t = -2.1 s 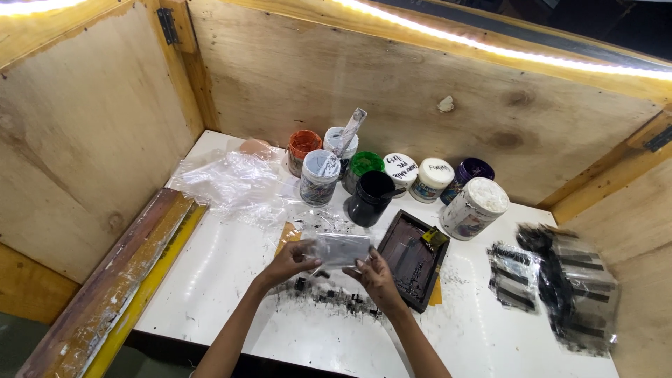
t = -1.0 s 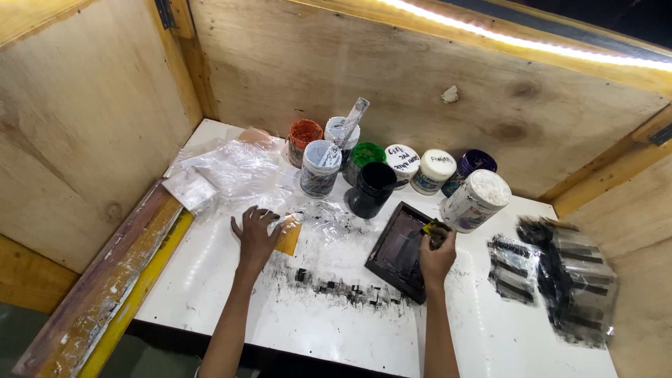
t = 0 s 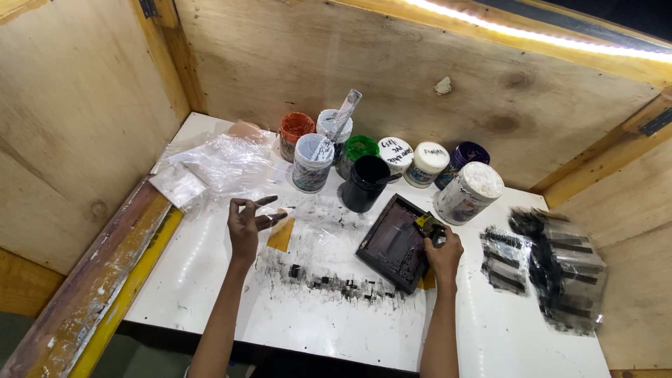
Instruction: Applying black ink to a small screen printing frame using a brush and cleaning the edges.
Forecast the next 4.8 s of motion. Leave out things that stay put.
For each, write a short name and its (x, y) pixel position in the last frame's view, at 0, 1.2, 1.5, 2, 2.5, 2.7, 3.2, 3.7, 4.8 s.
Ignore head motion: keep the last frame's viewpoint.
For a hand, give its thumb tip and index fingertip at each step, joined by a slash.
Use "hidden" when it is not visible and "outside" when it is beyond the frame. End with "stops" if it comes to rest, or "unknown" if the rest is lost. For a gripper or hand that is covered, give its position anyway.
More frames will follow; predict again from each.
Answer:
black screen printing frame: (399, 243) (428, 233) (431, 233) (447, 232) (443, 236) (427, 256) (331, 256) (307, 239) (307, 237)
small yellow squeegee: (427, 224) (443, 215) (444, 214) (461, 218) (456, 216) (432, 225) (345, 220) (332, 206) (329, 205)
clear plastic sheet: (296, 231) (310, 227) (337, 234) (355, 243) (353, 233) (353, 244) stops
left hand: (251, 201)/(253, 204) (354, 261)/(351, 250) (365, 263)/(360, 248) (414, 289)/(411, 266) (377, 264)/(378, 251) (309, 226)/(314, 220) (274, 214)/(276, 214) (282, 215)/(282, 219) (283, 224)/(282, 214)
right hand: (429, 240)/(440, 226) (447, 236)/(451, 225) (448, 235)/(454, 225) (463, 240)/(468, 233) (461, 239)/(465, 232) (442, 247)/(443, 235) (358, 238)/(363, 223) (340, 225)/(342, 209) (337, 226)/(335, 211)

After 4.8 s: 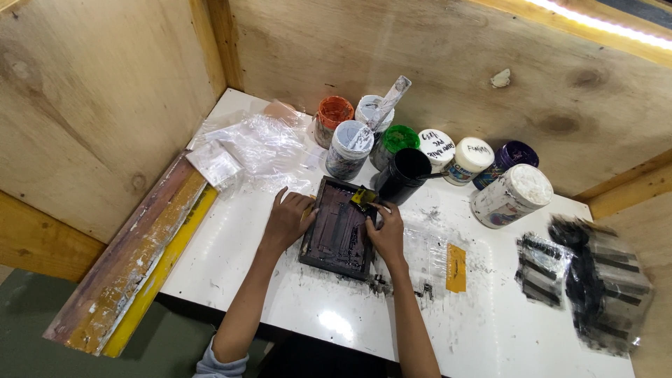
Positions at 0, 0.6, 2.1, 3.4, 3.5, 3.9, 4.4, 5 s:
long black ink stick: (434, 175) (436, 172) (484, 196) (388, 196) stops
right hand: (370, 219)/(369, 203) (434, 173)/(440, 166) (530, 209)/(537, 213) (421, 186)/(426, 184) (421, 186)/(426, 184) (420, 186)/(425, 184) (423, 187)/(428, 184) (416, 186)/(421, 183)

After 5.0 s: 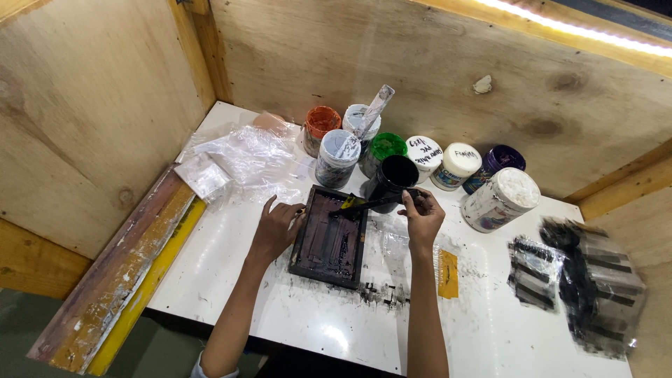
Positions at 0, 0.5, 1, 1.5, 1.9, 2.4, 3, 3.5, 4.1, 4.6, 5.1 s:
long black ink stick: (373, 204) (378, 205) (373, 204) (377, 204) (380, 204) (386, 199) (454, 187) (428, 186) (416, 185) stops
right hand: (405, 192)/(410, 190) (413, 192)/(418, 189) (406, 191)/(411, 189) (412, 192)/(417, 189) (414, 192)/(420, 188) (425, 192)/(431, 191) (492, 206)/(498, 208) (439, 192)/(467, 176) (358, 213)/(360, 195) (354, 214)/(354, 191) (346, 211)/(346, 205)

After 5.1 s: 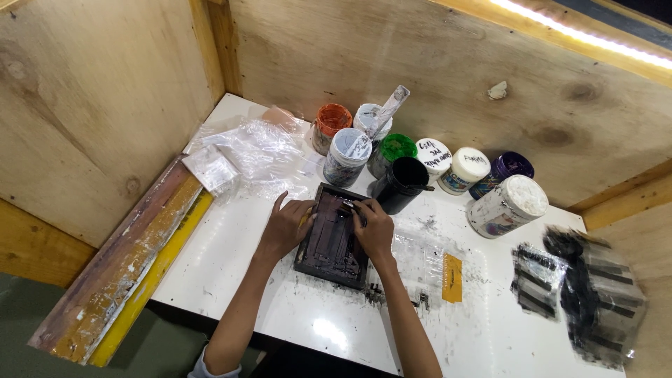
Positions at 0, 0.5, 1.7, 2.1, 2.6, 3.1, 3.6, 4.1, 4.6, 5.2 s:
small yellow squeegee: (352, 207) (347, 212) (339, 230) (338, 238) (334, 250) (333, 258) (335, 257) (353, 212) (343, 204) (339, 214)
right hand: (354, 211)/(353, 205) (348, 217)/(346, 211) (351, 242)/(340, 232) (350, 251)/(338, 240) (349, 263)/(337, 251) (350, 273)/(336, 257) (344, 265)/(337, 259) (363, 213)/(365, 204) (350, 204)/(348, 197) (348, 220)/(338, 210)

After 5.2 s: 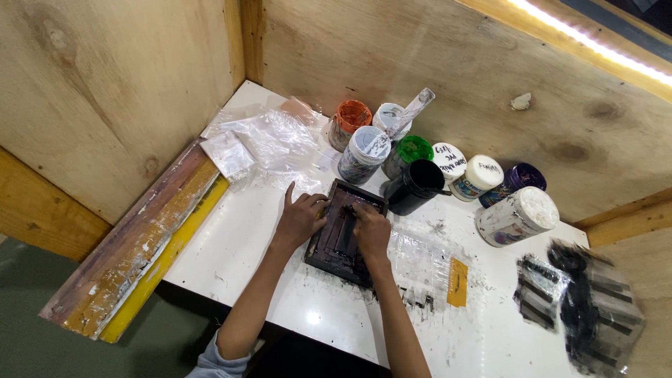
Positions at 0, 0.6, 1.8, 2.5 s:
black screen printing frame: (346, 232) (346, 232) (346, 233) (296, 205)
small yellow squeegee: (352, 210) (343, 231) (402, 229) (412, 230)
left hand: (324, 217)/(328, 204) (325, 216)/(328, 205) (324, 280)/(320, 258) (265, 265)/(257, 252)
right hand: (360, 217)/(351, 206) (355, 242)/(344, 228) (406, 232)/(404, 226) (416, 236)/(412, 227)

